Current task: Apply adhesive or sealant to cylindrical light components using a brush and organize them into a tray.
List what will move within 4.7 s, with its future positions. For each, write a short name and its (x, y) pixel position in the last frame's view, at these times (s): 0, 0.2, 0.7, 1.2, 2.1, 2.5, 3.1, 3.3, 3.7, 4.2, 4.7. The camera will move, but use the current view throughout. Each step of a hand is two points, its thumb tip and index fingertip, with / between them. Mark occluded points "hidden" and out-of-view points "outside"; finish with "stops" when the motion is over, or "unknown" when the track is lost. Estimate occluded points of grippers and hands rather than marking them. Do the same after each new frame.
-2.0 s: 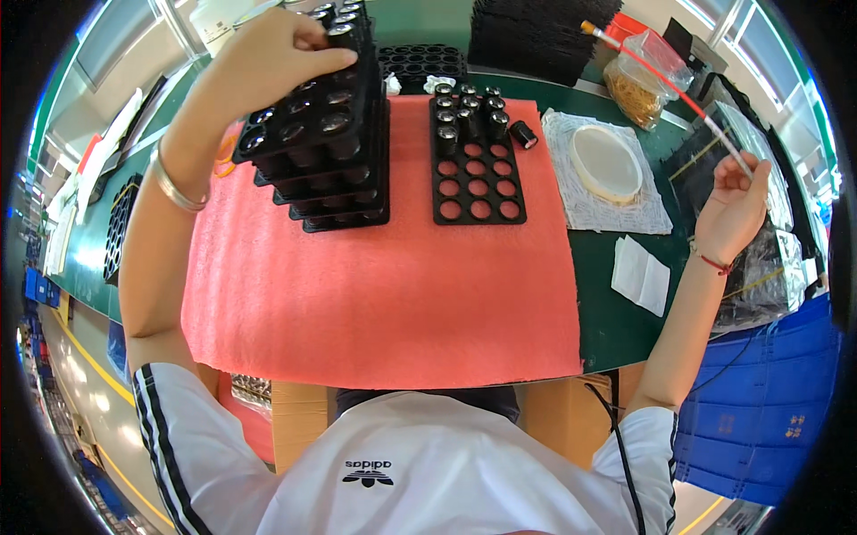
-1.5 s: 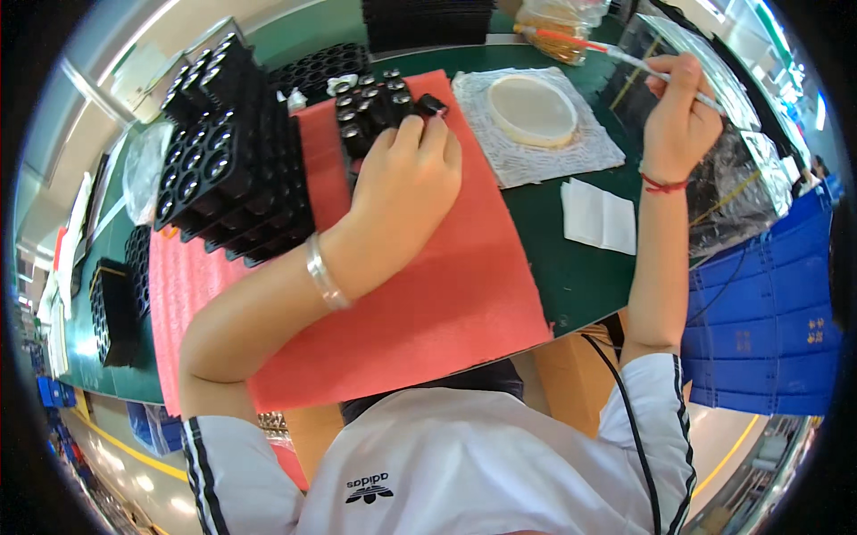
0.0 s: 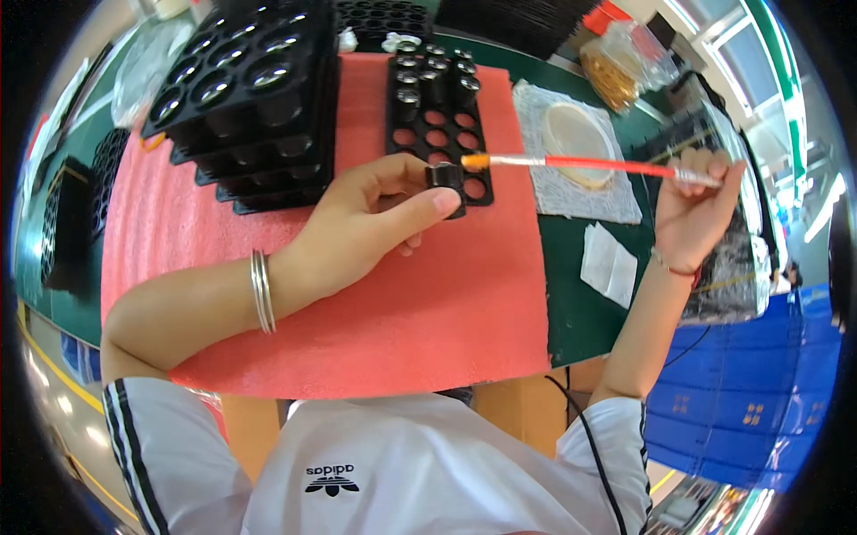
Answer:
red and white brush: (596, 165) (592, 170) (593, 166) (627, 138) (626, 141) (626, 133) (664, 141) (672, 155) (684, 187) (672, 176) (643, 155)
black cylindrical light component: (445, 182) (435, 173) (439, 173) (473, 224) outside stops
left hand: (455, 196)/(446, 199) (455, 191)/(441, 198) (450, 187)/(449, 187) (464, 263)/(465, 224) (263, 2)/(227, 10) (265, 1)/(226, 9) (450, 331)/(483, 204) (442, 271)/(459, 164) (428, 196)/(411, 114) (438, 185)/(408, 107) (453, 164)/(431, 92)
right hand: (744, 169)/(716, 179) (741, 167)/(711, 181) (737, 165)/(709, 178) (743, 165)/(718, 175) (741, 167)/(717, 176) (742, 171)/(718, 173) (752, 188)/(713, 175) (746, 182)/(705, 175) (747, 191)/(709, 191) (753, 183)/(711, 183) (753, 185)/(722, 184)

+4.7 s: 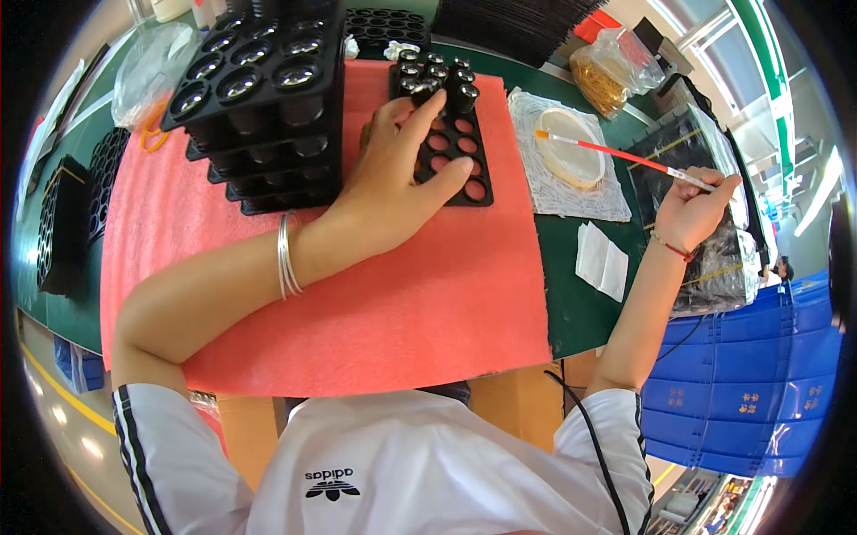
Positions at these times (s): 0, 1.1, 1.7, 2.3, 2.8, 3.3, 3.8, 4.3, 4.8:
red and white brush: (632, 158) (585, 153) (620, 144) (626, 134) (631, 135) (636, 137) stops
black cylindrical light component: (403, 118) (452, 144) (464, 151) (545, 239) outside (231, 4) stops
left hand: (458, 167)/(436, 100) (464, 167)/(438, 127) (462, 175)/(453, 131) (508, 254)/(551, 182) outside (235, 12)/outside (231, 4)/outside (342, 55)/outside (439, 238)/(468, 185)
right hand: (737, 182)/(707, 182) (725, 173)/(689, 171) (735, 177)/(702, 174) (732, 174)/(704, 178) (734, 177)/(707, 174) stops

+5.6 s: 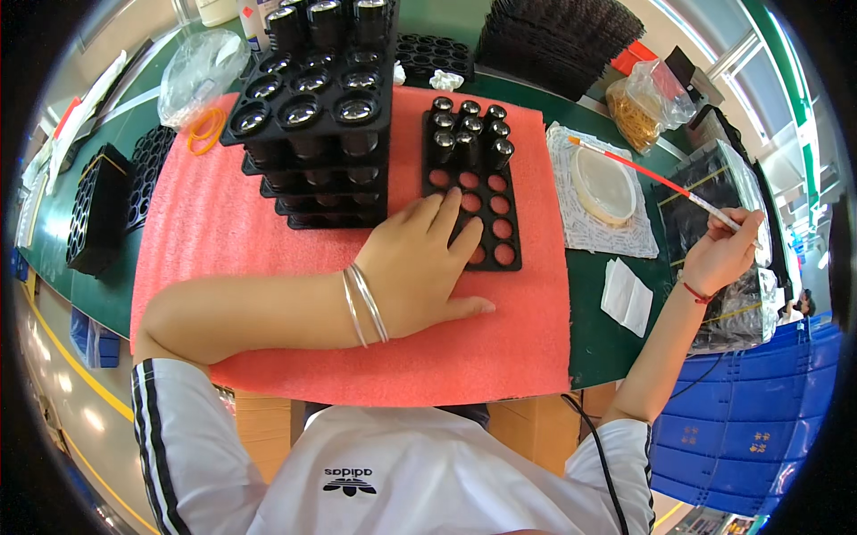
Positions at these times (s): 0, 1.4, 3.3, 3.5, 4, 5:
black cylindrical light component: (443, 146) (434, 159) (502, 245) (501, 254) (503, 261) (509, 271)
left hand: (474, 300)/(474, 220) (479, 299)/(479, 206) (500, 279)/(515, 238) (497, 272)/(504, 253) (502, 283)/(495, 248) (500, 297)/(506, 252)

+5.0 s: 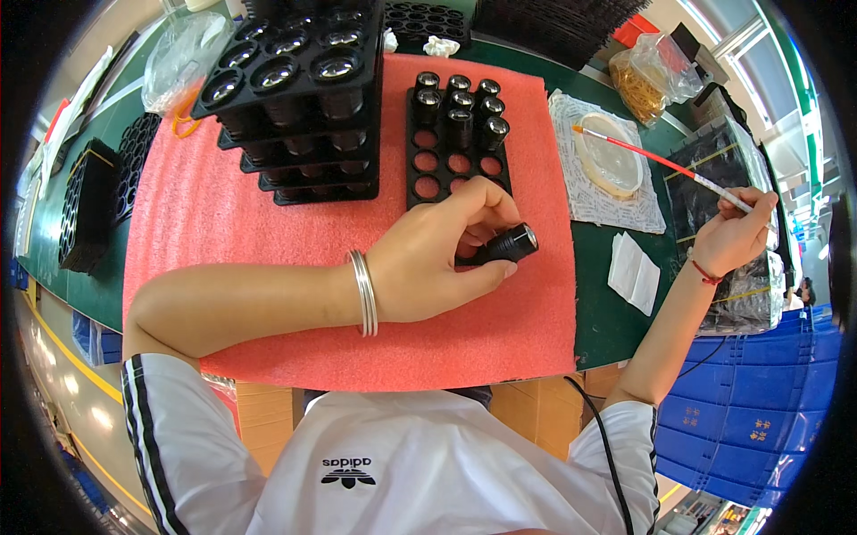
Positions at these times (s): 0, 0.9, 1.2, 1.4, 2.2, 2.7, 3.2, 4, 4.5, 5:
red and white brush: (672, 166) (670, 167) (669, 169) (667, 170) (662, 174) (659, 175) (658, 174) (656, 173) (659, 174) (674, 163)
black cylindrical light component: (512, 245) (511, 247) (510, 246) (510, 247) (512, 254) (512, 255) (512, 257) (509, 248) (511, 224) (503, 222)
left hand: (502, 273)/(508, 224) (503, 274)/(511, 224) (502, 273)/(511, 226) (502, 274)/(512, 228) (501, 278)/(513, 233) (500, 279)/(514, 237) (499, 280)/(513, 237) (499, 273)/(516, 226) (503, 258)/(513, 205) (503, 252)/(502, 205)

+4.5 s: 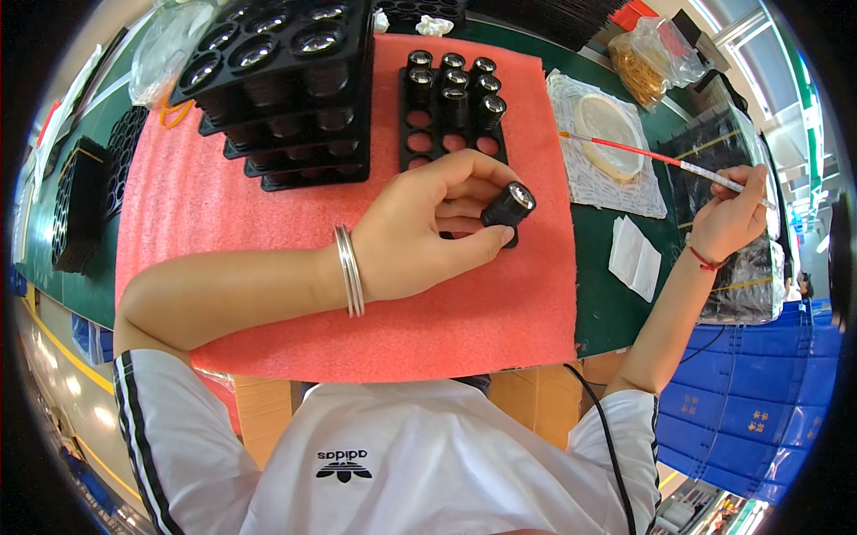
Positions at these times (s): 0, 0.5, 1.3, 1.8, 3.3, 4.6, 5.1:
red and white brush: (662, 158) (677, 147) (705, 175) (710, 185) (660, 161) (662, 139) (703, 157)
black cylindrical light component: (509, 206) (500, 204) (496, 211) (495, 204) (503, 175) (507, 178) (442, 64)
left hand: (500, 242)/(510, 186) (500, 236)/(498, 186) (497, 237)/(494, 189) (497, 231)/(493, 185) (504, 196)/(497, 165) (509, 206)/(504, 172) (503, 36)/outside
right hand: (762, 171)/(735, 171) (776, 190)/(745, 179) (769, 195)/(734, 183) (770, 203)/(736, 193) (790, 199)/(754, 198) (772, 179)/(746, 179) (771, 188)/(743, 182)

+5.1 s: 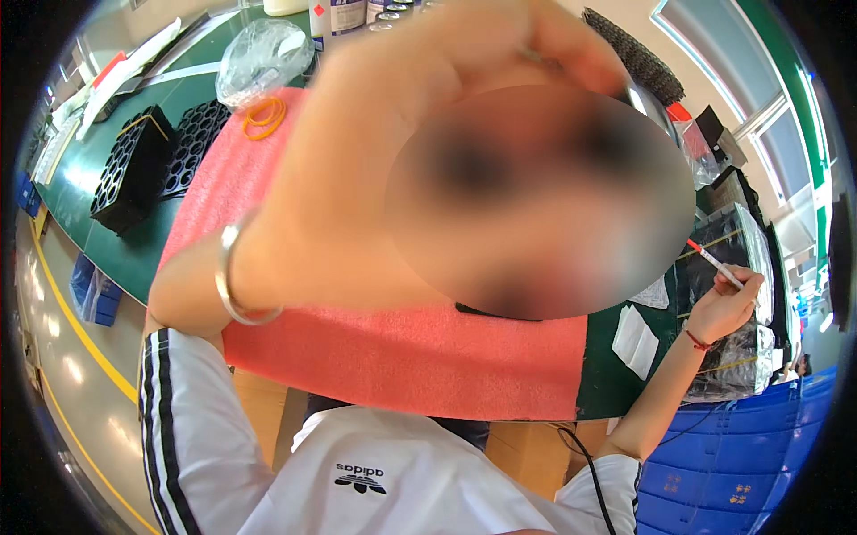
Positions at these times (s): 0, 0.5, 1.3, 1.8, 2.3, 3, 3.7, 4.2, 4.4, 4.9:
red and white brush: (704, 254) (683, 238) (685, 244) (685, 244) (683, 243) (691, 245) (693, 255) (699, 266) stops
black cylindrical light component: (524, 173) (478, 56) (432, 53) hidden hidden hidden hidden hidden hidden hidden
black cylindrical light component: (512, 197) (512, 197) (512, 197) (512, 197) (512, 197) (506, 204) (524, 246) (510, 246) (509, 252) (513, 258)
left hand: (595, 208)/(590, 72) (469, 78)/(453, 30) (464, 84)/(431, 57) (512, 280)/(525, 236) (520, 303)/(517, 212) (507, 280)/(516, 211) (506, 302)/(538, 256) (507, 281)/(515, 262) (502, 277)/(509, 268) (502, 284)/(510, 276)
right hand: (760, 278)/(736, 275) (759, 279)/(735, 278) (761, 280)/(736, 278) (762, 279)/(738, 273) (765, 282)/(738, 274) (768, 287)/(742, 278) (770, 290)/(740, 280) (774, 298)/(743, 290) (773, 298)/(742, 292) (767, 284)/(739, 284)

